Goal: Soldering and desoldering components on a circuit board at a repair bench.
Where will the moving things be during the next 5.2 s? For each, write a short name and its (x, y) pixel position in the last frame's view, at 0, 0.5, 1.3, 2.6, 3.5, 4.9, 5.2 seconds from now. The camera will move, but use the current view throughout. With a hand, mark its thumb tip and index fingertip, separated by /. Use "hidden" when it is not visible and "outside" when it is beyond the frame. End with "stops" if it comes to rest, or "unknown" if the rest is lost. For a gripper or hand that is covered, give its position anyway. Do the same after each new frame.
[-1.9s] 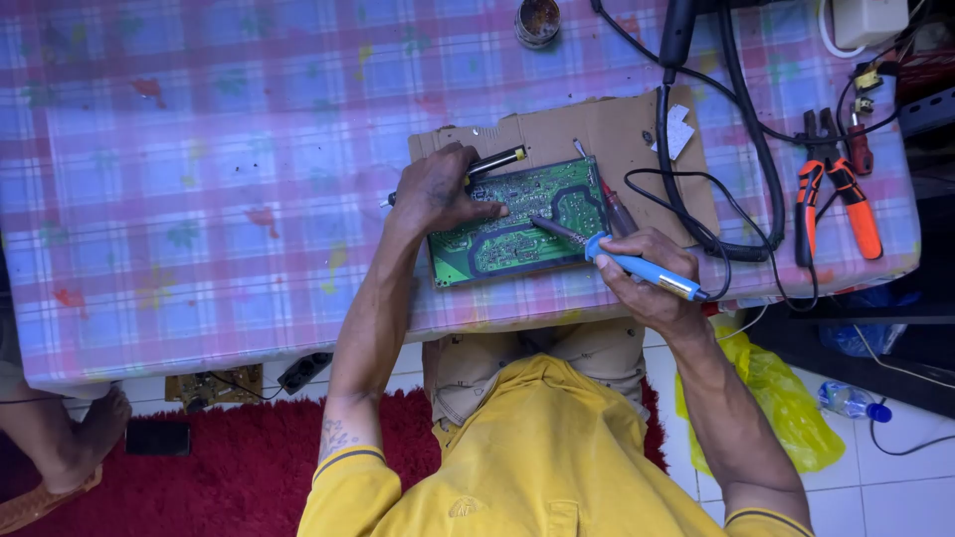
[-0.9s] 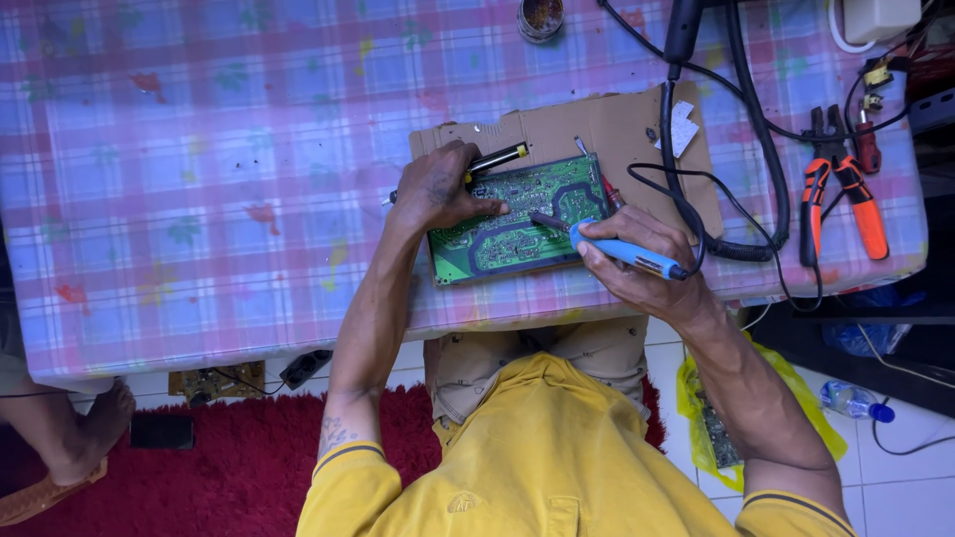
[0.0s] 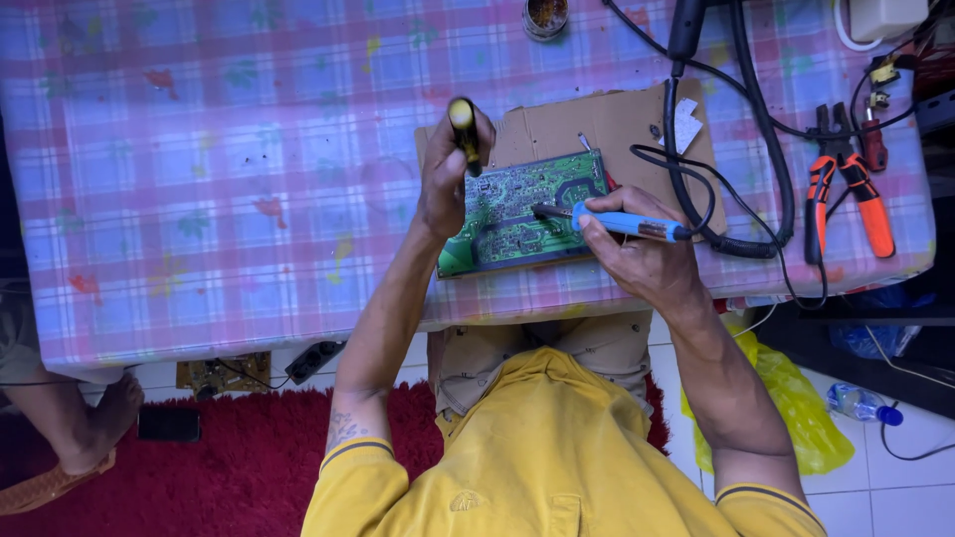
blue soldering iron: (603, 221) (604, 235) (602, 239) (641, 178) outside (615, 258) (618, 233)
black and yellow desoldering pump: (469, 140) (465, 145) (505, 144) (459, 162) (472, 158) stops
left hand: (454, 154)/(493, 142) (434, 136)/(483, 169) (496, 131)/(515, 112) (504, 196)/(474, 161) (516, 204)/(478, 157) (510, 204)/(475, 165) (511, 204)/(477, 167)
right hand: (585, 213)/(584, 204) (583, 229)/(585, 218) (585, 235)/(591, 227) (631, 183)/(639, 164) outside/(655, 43) (600, 255)/(608, 246) (607, 228)/(614, 219)

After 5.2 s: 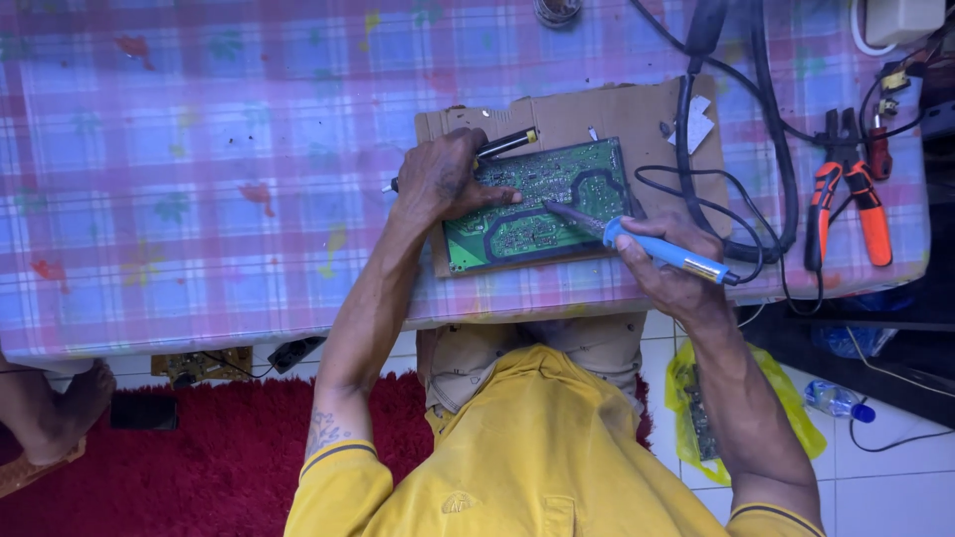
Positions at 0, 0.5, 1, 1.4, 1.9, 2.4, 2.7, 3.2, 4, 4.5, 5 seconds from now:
blue soldering iron: (630, 239) (624, 236) (629, 235) (629, 252) (613, 272) (620, 259) (621, 245) (624, 239) (620, 248) stops
black and yellow desoldering pump: (477, 154) (477, 156) (475, 157) (474, 155) (474, 156) (478, 155) (476, 154) (487, 117) (517, 135) (527, 141) (529, 144)
left hand: (516, 202)/(480, 160) (515, 201)/(481, 159) (514, 197)/(482, 159) (518, 197)/(483, 158) (522, 196)/(482, 153) (521, 196)/(482, 154) (522, 194)/(481, 152) (494, 117)/(510, 125) (504, 115)/(524, 161) (518, 128)/(544, 129) (519, 133)/(543, 135)
right hand: (618, 233)/(625, 223) (605, 229)/(610, 218) (614, 228)/(620, 217) (622, 244)/(625, 239) (604, 269)/(609, 261) (606, 251)/(612, 245) (605, 232)/(612, 224) (613, 232)/(621, 224) (606, 237)/(611, 229) stops

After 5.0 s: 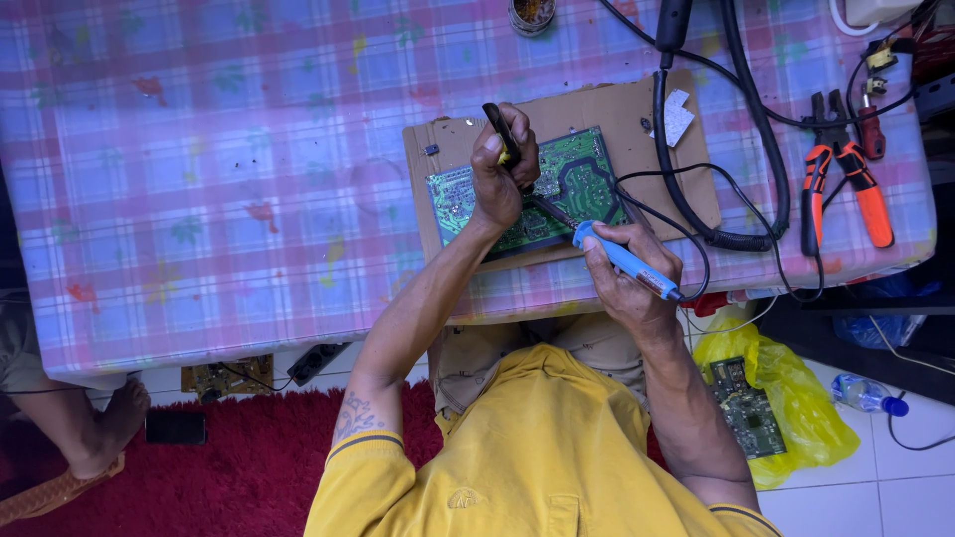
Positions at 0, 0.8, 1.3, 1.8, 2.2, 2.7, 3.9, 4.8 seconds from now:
blue soldering iron: (600, 245) (607, 263) (607, 269) (604, 274) (610, 267) (607, 271) (606, 276) (586, 283)
black and yellow desoldering pump: (507, 146) (456, 145) (466, 156) (465, 157) (464, 157) (464, 158) (465, 165) (468, 173)
left hand: (496, 137)/(522, 137) (500, 156)/(473, 142) (506, 196)/(475, 165) (505, 195)/(472, 165) (507, 196)/(471, 167) (504, 197)/(470, 169) (505, 202)/(472, 175) (504, 206)/(479, 187)
right hand: (590, 234)/(595, 228) (598, 260)/(600, 248) (599, 269)/(605, 257) (595, 274)/(598, 264) (598, 268)/(599, 257) (594, 271)/(598, 261) (594, 280)/(596, 266) (578, 286)/(583, 275)

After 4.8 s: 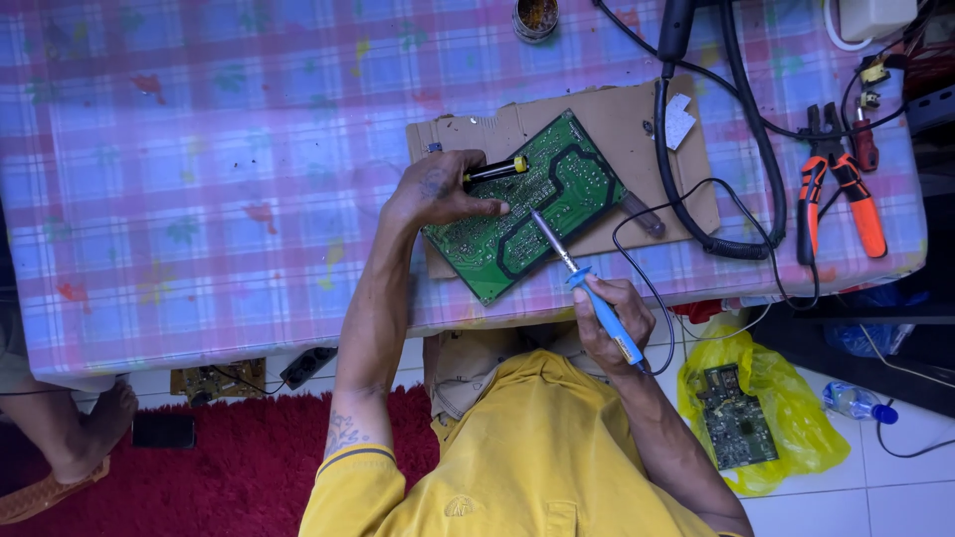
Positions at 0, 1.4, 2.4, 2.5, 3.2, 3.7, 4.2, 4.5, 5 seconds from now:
blue soldering iron: (586, 288) (592, 280) (593, 277) (593, 277) (595, 276) (601, 267) (593, 274) stops
right hand: (578, 291)/(584, 280) (581, 285)/(589, 273) (588, 282)/(595, 271) (585, 283)/(592, 270) (591, 274)/(595, 268) (588, 266)/(592, 256) (582, 275)/(588, 267) stops

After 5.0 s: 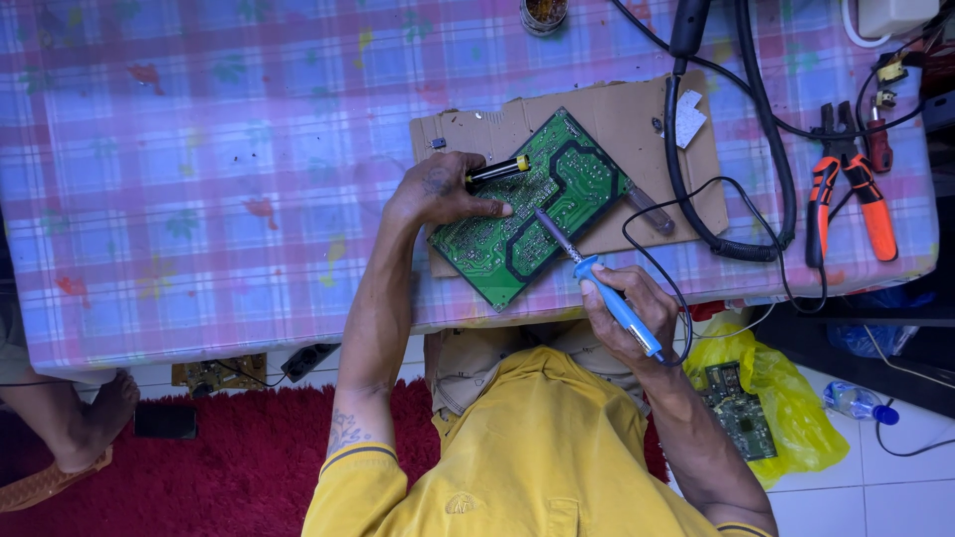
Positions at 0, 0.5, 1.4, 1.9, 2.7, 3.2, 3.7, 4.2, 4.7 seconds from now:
blue soldering iron: (595, 280) (600, 270) (593, 279) (593, 279) (641, 306) (648, 288) (620, 268) stops
black and yellow desoldering pump: (472, 176) (462, 156) (508, 147) (513, 143) (523, 189) (471, 177) (480, 176) stops
left hand: (510, 211)/(481, 194) (514, 169)/(474, 165) (489, 126)/(514, 168) (506, 127)/(531, 125) (504, 187)/(550, 171) (525, 203)/(477, 172) (520, 223)/(493, 183) stops
right hand: (584, 283)/(590, 271) (589, 265)/(594, 257) (582, 277)/(589, 267) (584, 277)/(597, 273) (628, 299)/(636, 294) (644, 282)/(651, 278) (607, 264)/(614, 255) (618, 262)/(622, 255) (617, 271)/(616, 261)

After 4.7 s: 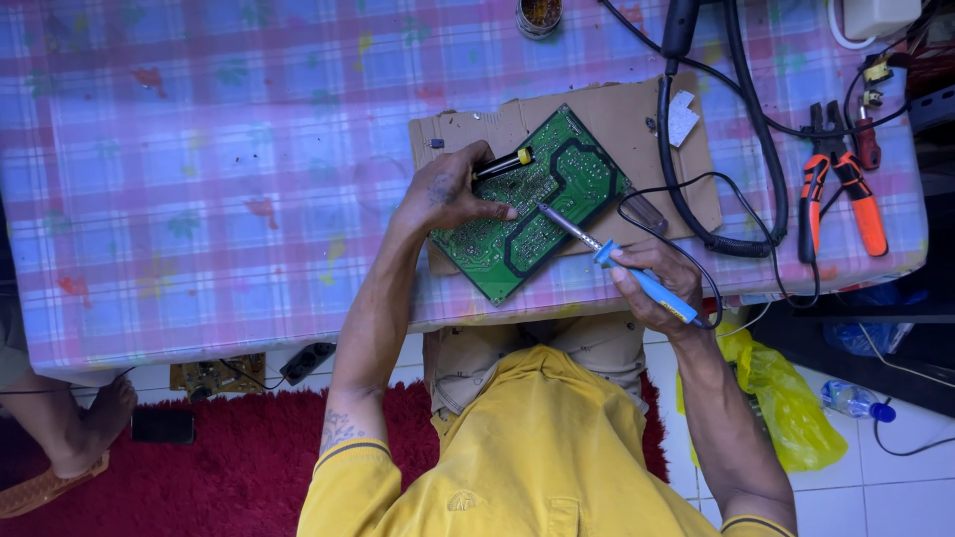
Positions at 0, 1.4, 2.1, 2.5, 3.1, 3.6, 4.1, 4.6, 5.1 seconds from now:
blue soldering iron: (621, 264) (629, 246) (611, 264) (597, 277) (603, 263) (602, 239) (603, 241) stops
black and yellow desoldering pump: (477, 173) (480, 170) (479, 172) (481, 174) (482, 176) (466, 135) (458, 171) (486, 153) (502, 152)
left hand: (514, 219)/(491, 176) (513, 217)/(514, 156) (514, 217)/(513, 158) (512, 218)/(508, 161) (514, 222)/(499, 168) (466, 130)/(467, 144) (448, 204)/(479, 188) (476, 140)/(501, 125) (491, 139)/(516, 124)
right hand: (611, 266)/(610, 257) (620, 251)/(625, 241) (598, 272)/(604, 265) (580, 281)/(589, 277) (586, 266)/(596, 258) (587, 235)/(592, 229) (587, 235)/(590, 227) (585, 241)/(589, 229) (586, 244)/(588, 233)

